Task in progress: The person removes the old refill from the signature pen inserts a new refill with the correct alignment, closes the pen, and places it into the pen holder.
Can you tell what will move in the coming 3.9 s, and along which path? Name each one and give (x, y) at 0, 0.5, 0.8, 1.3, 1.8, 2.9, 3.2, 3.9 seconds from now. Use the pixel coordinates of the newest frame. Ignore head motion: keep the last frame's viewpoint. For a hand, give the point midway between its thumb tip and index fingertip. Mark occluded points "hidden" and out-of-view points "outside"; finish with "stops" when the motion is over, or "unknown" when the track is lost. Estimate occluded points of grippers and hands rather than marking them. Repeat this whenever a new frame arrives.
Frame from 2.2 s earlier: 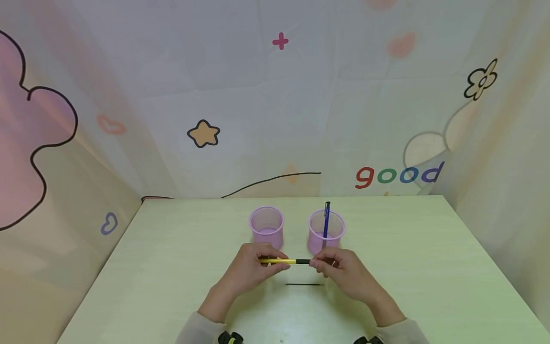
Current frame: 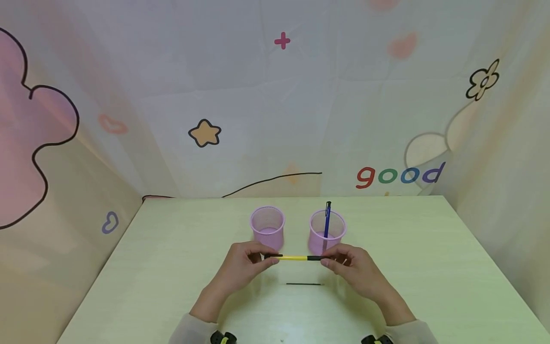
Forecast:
left hand: (282, 253) (282, 252) (282, 247) (285, 241) (290, 236) (305, 234) (308, 233) (310, 232)
right hand: (322, 256) (321, 254) (319, 255) (313, 259) (309, 262) (302, 264) stops

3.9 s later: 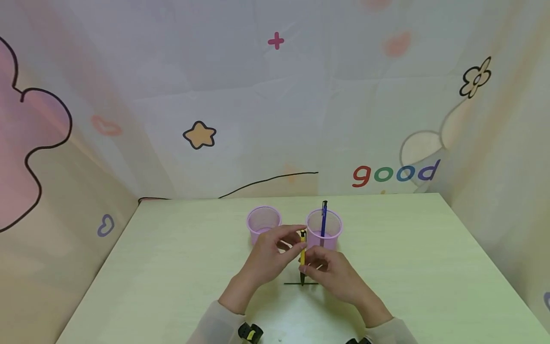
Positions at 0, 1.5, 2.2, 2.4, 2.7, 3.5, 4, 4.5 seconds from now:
yellow and black pen: (302, 257) (331, 249) (341, 236) (344, 232) (348, 225) (346, 211) (344, 205) (340, 208)
left hand: (307, 232) (317, 225) stops
right hand: (302, 261) (326, 251) (335, 236) (340, 229) (349, 213) (346, 197) (344, 193) (340, 194)

